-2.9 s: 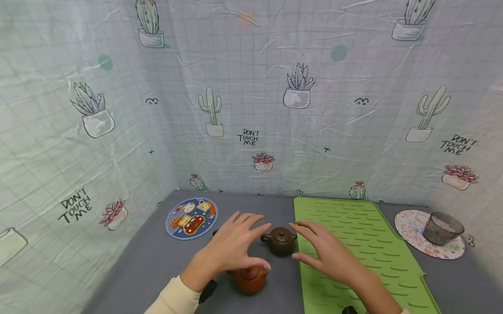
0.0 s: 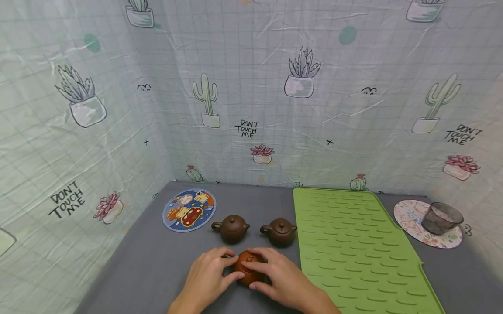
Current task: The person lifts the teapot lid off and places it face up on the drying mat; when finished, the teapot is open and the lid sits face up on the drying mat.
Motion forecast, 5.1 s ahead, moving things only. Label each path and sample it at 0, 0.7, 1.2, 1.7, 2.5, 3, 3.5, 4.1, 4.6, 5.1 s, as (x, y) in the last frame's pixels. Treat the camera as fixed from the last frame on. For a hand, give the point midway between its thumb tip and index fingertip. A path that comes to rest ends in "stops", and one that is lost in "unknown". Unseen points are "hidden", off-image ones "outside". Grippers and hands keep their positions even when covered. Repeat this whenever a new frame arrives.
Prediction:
red-orange clay teapot lid: (249, 260) (248, 260) (248, 259) (249, 259) (255, 253) (263, 247) (272, 246) (281, 240) (295, 234) (304, 233)
right hand: (242, 275) (244, 272) (245, 271) (247, 269) (256, 255) (262, 248) (271, 246) (282, 247) (296, 243) (305, 242)

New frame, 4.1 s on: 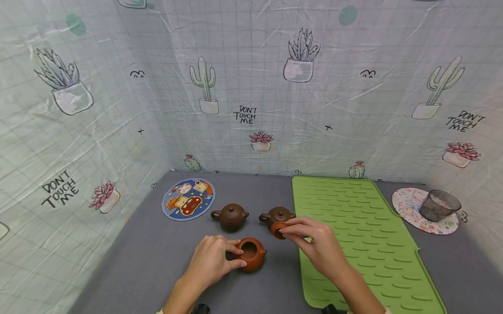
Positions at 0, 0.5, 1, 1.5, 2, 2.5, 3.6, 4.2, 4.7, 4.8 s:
red-orange clay teapot lid: (281, 230) (294, 224) (303, 223) (310, 228) (312, 238) (312, 246) (313, 259) stops
right hand: (281, 236) (295, 233) (304, 231) (312, 237) (314, 246) (314, 255) (313, 266) stops

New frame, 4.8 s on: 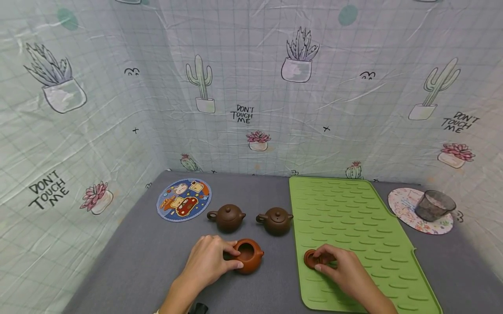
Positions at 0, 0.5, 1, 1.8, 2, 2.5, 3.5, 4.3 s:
left hand: (239, 260) (239, 260) (239, 261) (240, 261) (240, 262) (244, 248) (263, 231) (270, 223)
right hand: (312, 265) (314, 267) (316, 271) (315, 266) (316, 264) (319, 263) (304, 237) (285, 222)

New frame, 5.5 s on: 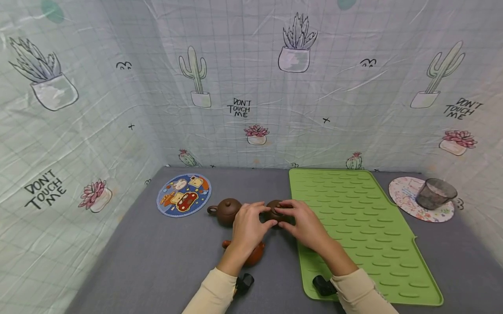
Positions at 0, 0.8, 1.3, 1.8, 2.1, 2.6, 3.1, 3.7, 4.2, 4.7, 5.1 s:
dark brown clay teapot lid: (277, 207) (279, 206) (279, 206) (281, 206) (281, 206) (284, 204) (285, 201) (286, 202) (291, 198) (294, 195) (297, 195)
right hand: (275, 217) (277, 213) (279, 212) (279, 211) (279, 211) (280, 204) (284, 200) (287, 205) (289, 203) (292, 201) (296, 200)

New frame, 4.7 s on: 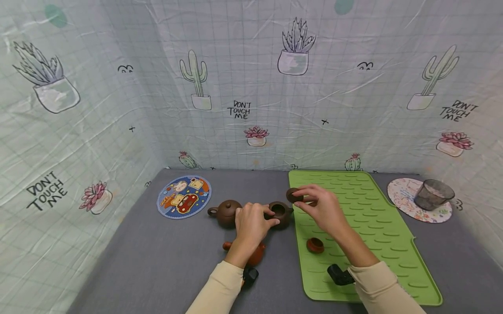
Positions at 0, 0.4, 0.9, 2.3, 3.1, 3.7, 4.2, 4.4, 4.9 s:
dark brown clay teapot lid: (294, 195) (297, 195) (300, 195) (307, 207) (308, 211) stops
right hand: (292, 201) (296, 200) (300, 201) (307, 212) (307, 215) stops

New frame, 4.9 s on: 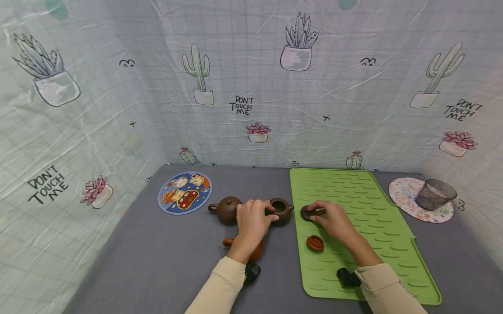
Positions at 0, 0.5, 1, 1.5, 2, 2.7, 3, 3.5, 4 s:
left hand: (276, 214) (276, 214) (276, 214) (276, 215) (277, 217) (269, 213) (251, 202) (226, 203) (223, 212)

